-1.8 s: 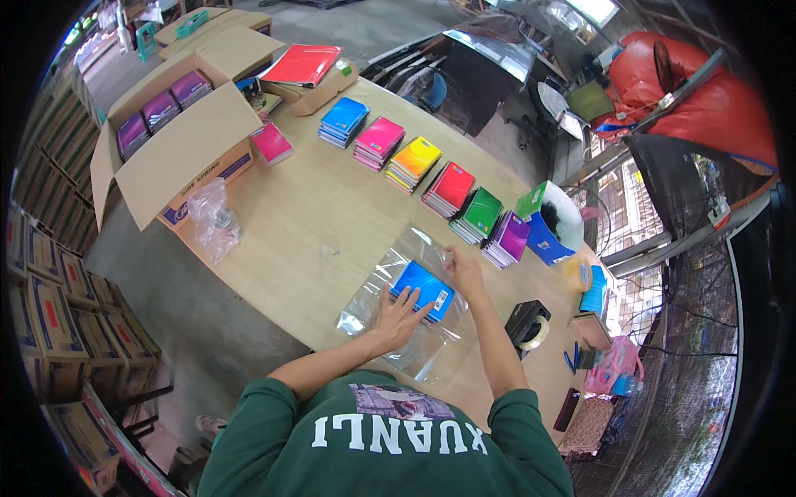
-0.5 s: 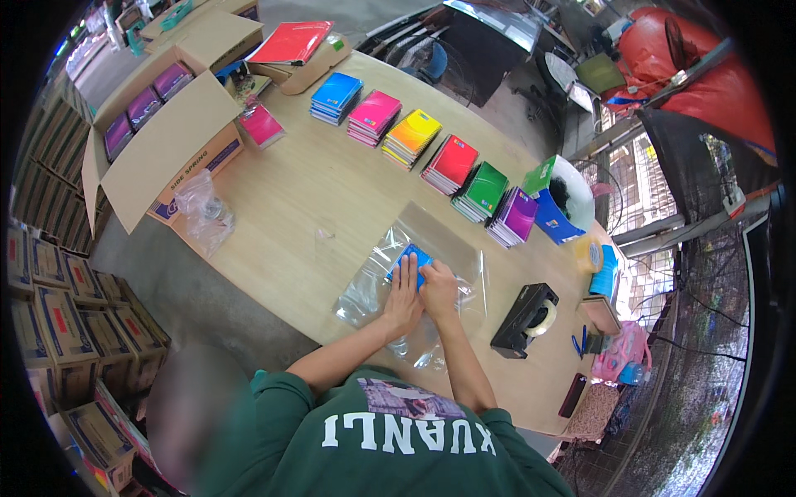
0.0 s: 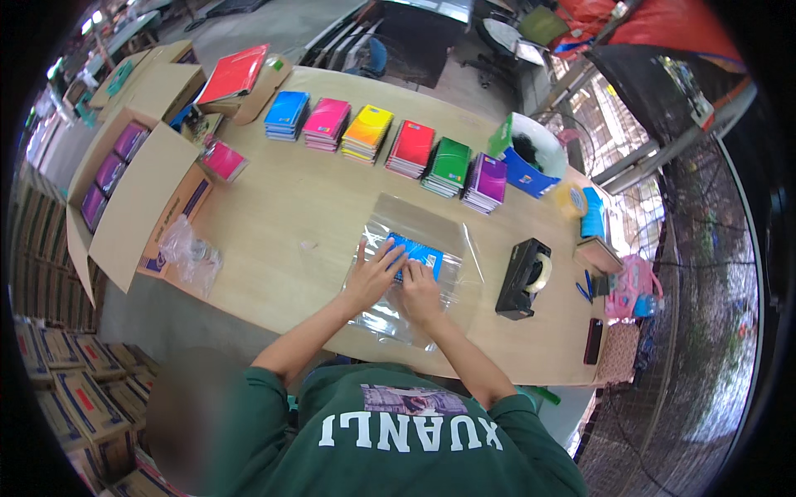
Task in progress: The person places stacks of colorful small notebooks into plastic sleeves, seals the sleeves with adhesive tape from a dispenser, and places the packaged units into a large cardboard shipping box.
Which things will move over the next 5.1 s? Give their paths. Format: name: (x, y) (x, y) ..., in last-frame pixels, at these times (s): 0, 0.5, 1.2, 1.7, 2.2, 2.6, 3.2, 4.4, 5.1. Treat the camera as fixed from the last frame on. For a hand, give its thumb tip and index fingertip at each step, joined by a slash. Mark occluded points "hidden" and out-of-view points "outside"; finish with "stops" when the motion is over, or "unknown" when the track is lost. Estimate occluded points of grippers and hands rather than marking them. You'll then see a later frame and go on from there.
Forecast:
plastic-wrapped stack of small notebooks: (414, 258) (413, 263) (409, 262) (408, 263) (407, 280) (401, 283) (403, 283) (405, 279) (408, 277)
clear plastic sleeve: (410, 267) (413, 270) (410, 267) (407, 267) (408, 285) (401, 286) (403, 283) (405, 279) (408, 277)
left hand: (387, 280)/(400, 258) (393, 280)/(404, 259) (393, 281)/(405, 259) (399, 289)/(399, 283) (398, 303)/(378, 258) (365, 293)/(385, 271) (363, 301)/(411, 290) (407, 280)/(399, 266) (399, 282)/(403, 275)
right hand: (404, 281)/(405, 264) (532, 302)/(531, 308) (413, 268)/(450, 236) (405, 256)/(416, 220) (394, 302)/(424, 262) (439, 291)/(431, 283) (428, 286)/(425, 278) (421, 260)/(421, 248) (530, 297)/(526, 303)

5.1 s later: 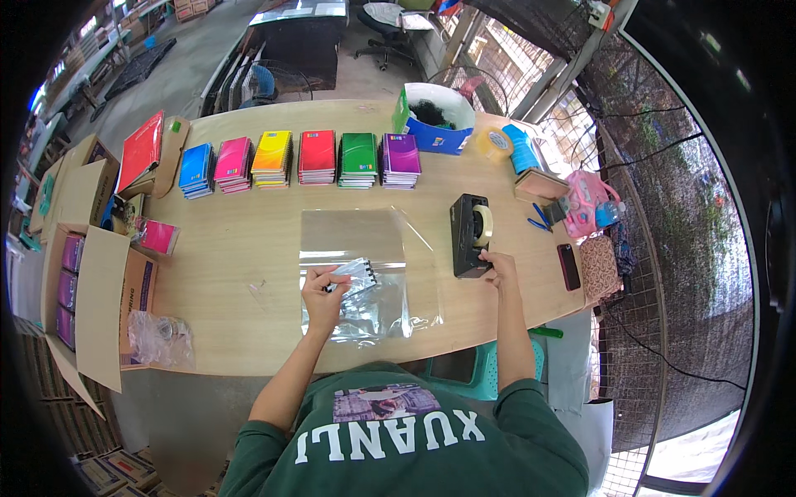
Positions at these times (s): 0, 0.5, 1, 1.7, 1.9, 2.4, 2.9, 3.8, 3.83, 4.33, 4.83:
left hand: (347, 286)/(346, 278) (349, 284)/(346, 285) (361, 285)/(362, 232) (330, 304)/(330, 262) (335, 307)/(317, 247) (353, 304)/(312, 281) (355, 309)/(338, 289) (330, 332)/(363, 295) (330, 333)/(364, 298) (357, 307)/(355, 283) (356, 304)/(348, 296)
right hand: (484, 250)/(483, 257) (403, 278)/(401, 282) (355, 305)/(367, 313) (379, 286)/(377, 254) (406, 258)/(410, 240) (349, 310)/(375, 246) (368, 304)/(370, 289) (373, 279)/(372, 277) (368, 280)/(367, 277) (355, 287)/(352, 242) (355, 286)/(351, 242)

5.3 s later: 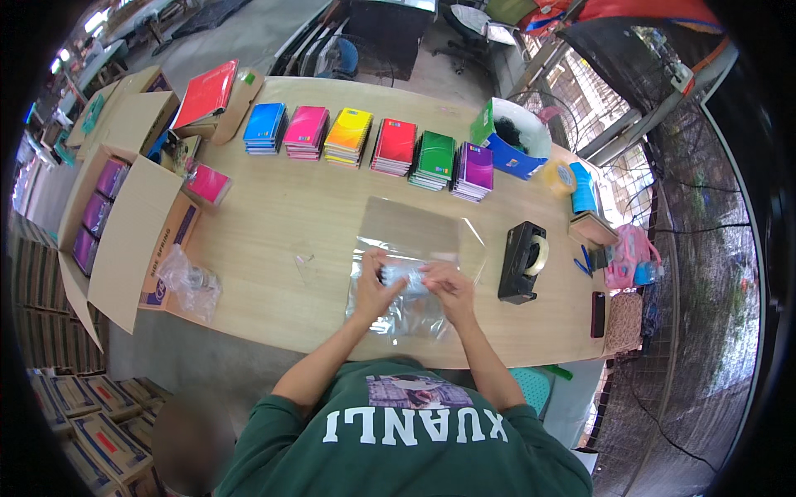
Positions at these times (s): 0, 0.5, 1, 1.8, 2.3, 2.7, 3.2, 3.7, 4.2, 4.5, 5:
plastic-wrapped stack of small notebooks: (403, 277) (407, 271) (421, 281) (411, 277) (417, 282) (418, 286) (414, 278) (359, 281) (95, 233) (103, 259) (88, 250)
clear plastic sleeve: (403, 277) (407, 268) (420, 281) (411, 277) (417, 282) (418, 287) (414, 277) (361, 279) (98, 231) (106, 258) (90, 253)
left hand: (402, 274)/(386, 257) (413, 277)/(401, 250) (412, 281)/(415, 276) (406, 282)/(404, 279) (413, 286)/(410, 287) (414, 286)/(405, 272) (409, 291)/(421, 277) (363, 336)/(392, 333) (173, 339)/(159, 314) (177, 338)/(175, 311) (282, 234)/(279, 211)
right hand: (425, 284)/(427, 281) (415, 275)/(411, 265) (537, 281)/(536, 287) (528, 304)/(524, 309) (453, 280)/(448, 292) (423, 292)/(422, 312) (416, 285)/(410, 301) (406, 268)/(385, 261) (88, 224)/(103, 224) (108, 249)/(117, 222) (316, 291)/(327, 263)

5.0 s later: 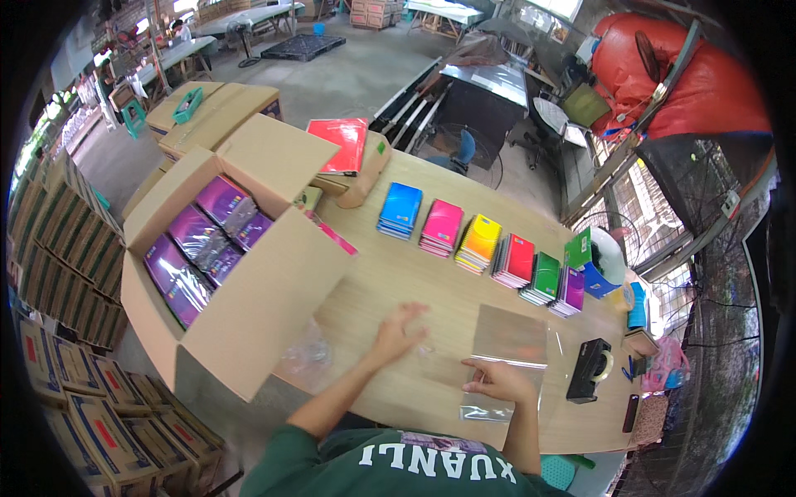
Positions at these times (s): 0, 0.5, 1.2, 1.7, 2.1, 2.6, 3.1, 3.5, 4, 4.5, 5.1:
blue spiral notebook: (400, 205) (401, 206) (405, 256) (418, 261) (416, 277) (427, 298) (460, 299) (465, 306) (470, 315) (474, 323) (478, 332)
pink spiral notebook: (443, 222) (443, 222) (439, 222) (414, 265) (428, 274) (445, 292) (478, 319) (475, 329) (488, 336) hidden hidden
yellow spiral notebook: (481, 239) (481, 239) (481, 239) (481, 239) (480, 238) (439, 275) (461, 306) (452, 319) (478, 294) (487, 306) (495, 339)
red spiral notebook: (517, 257) (517, 257) (517, 257) (517, 257) (517, 257) (517, 257) (517, 256) (478, 287) (467, 322) (469, 326) (463, 363)
green spiral notebook: (545, 275) (545, 275) (545, 275) (545, 275) (545, 275) (545, 275) (545, 275) (545, 275) (546, 277) (494, 336) (477, 332)
left hand: (425, 330)/(426, 308) (389, 199)/(371, 190) (396, 248)/(395, 240) (400, 250)/(412, 249) (421, 270)/(420, 260) (430, 279)/(441, 274) (457, 299)/(460, 294) (449, 295)/(458, 300) (468, 305)/(471, 308) (473, 307)/(481, 322) (479, 328)/(477, 320)
right hand: (461, 389)/(464, 364) (468, 352)/(472, 335) (444, 223)/(462, 219) (465, 240)/(482, 237) (459, 238)/(482, 228) (470, 284)/(456, 262) (502, 261)/(520, 250) (505, 299)/(493, 281) (538, 297)/(540, 280) (521, 332)/(520, 337) (561, 296)/(568, 291)

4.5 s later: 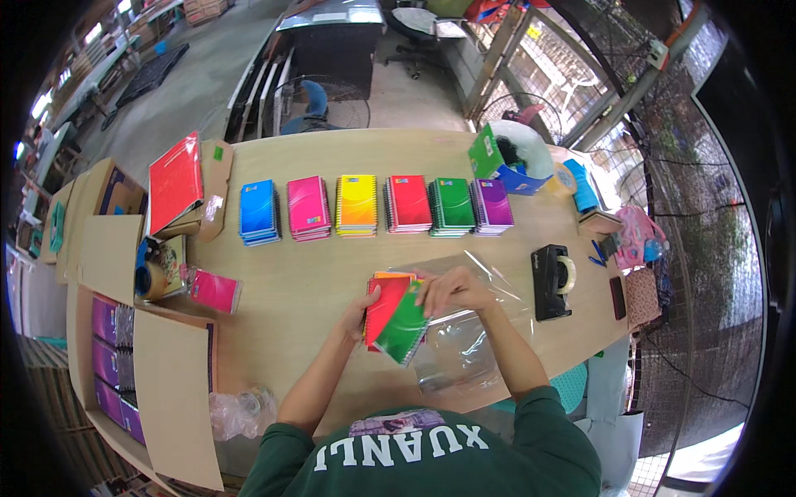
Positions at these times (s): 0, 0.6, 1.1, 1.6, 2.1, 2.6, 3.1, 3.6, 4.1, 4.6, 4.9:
clear plastic sleeve: (455, 326) (455, 326) (455, 326) (455, 326) (425, 328) (433, 323) (433, 323) (433, 323) (433, 323) (437, 327) (438, 334)
blue spiral notebook: (388, 299) (397, 307) (399, 326) (472, 409) (483, 325) (452, 317) (453, 328) (445, 331) stops
yellow spiral notebook: (393, 276) (419, 308) hidden hidden hidden hidden hidden hidden hidden hidden hidden
red spiral notebook: (384, 304) (397, 347) (417, 355) hidden hidden hidden hidden hidden hidden hidden hidden
green spiral notebook: (405, 322) (396, 307) (398, 321) hidden hidden hidden hidden hidden hidden hidden hidden
purple spiral notebook: (493, 203) (488, 199) (415, 293) (445, 301) (465, 306) hidden hidden hidden hidden hidden hidden
left hand: (377, 286)/(398, 291) (395, 304)/(393, 291) (386, 315)/(391, 305) (440, 422)/(465, 388) (428, 362)/(412, 316) (462, 343)/(429, 293) (458, 345)/(433, 309) (429, 381)/(416, 360) (430, 384)/(419, 364) (426, 382)/(422, 372) (420, 370)/(415, 368)
right hand: (438, 301)/(438, 310) (484, 214)/(490, 205) (439, 335)/(433, 305) (484, 380)/(452, 377) (492, 324)/(487, 302) (451, 347)/(464, 292) (451, 338)/(462, 306) (434, 331)/(436, 306) (424, 329)/(427, 302) (432, 318)/(440, 293) (450, 368)/(456, 350)

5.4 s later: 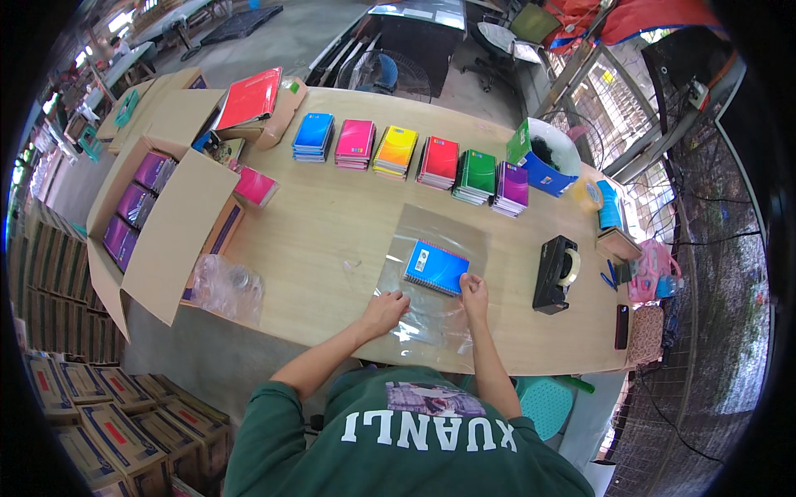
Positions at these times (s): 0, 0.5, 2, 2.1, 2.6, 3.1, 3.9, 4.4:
left hand: (408, 310)/(403, 306) (409, 301)/(403, 295) (437, 320)/(449, 289) (437, 320)/(449, 289) (434, 311)/(442, 278) (431, 298)/(444, 279) (413, 303)/(417, 275) (413, 285)/(420, 268)
right hand: (461, 274)/(470, 276) (434, 310)/(446, 286) (451, 233)/(454, 237) (458, 235)/(459, 232) (456, 236)/(458, 231) (441, 264)/(436, 261) (437, 284)/(432, 265) (536, 281)/(542, 276)

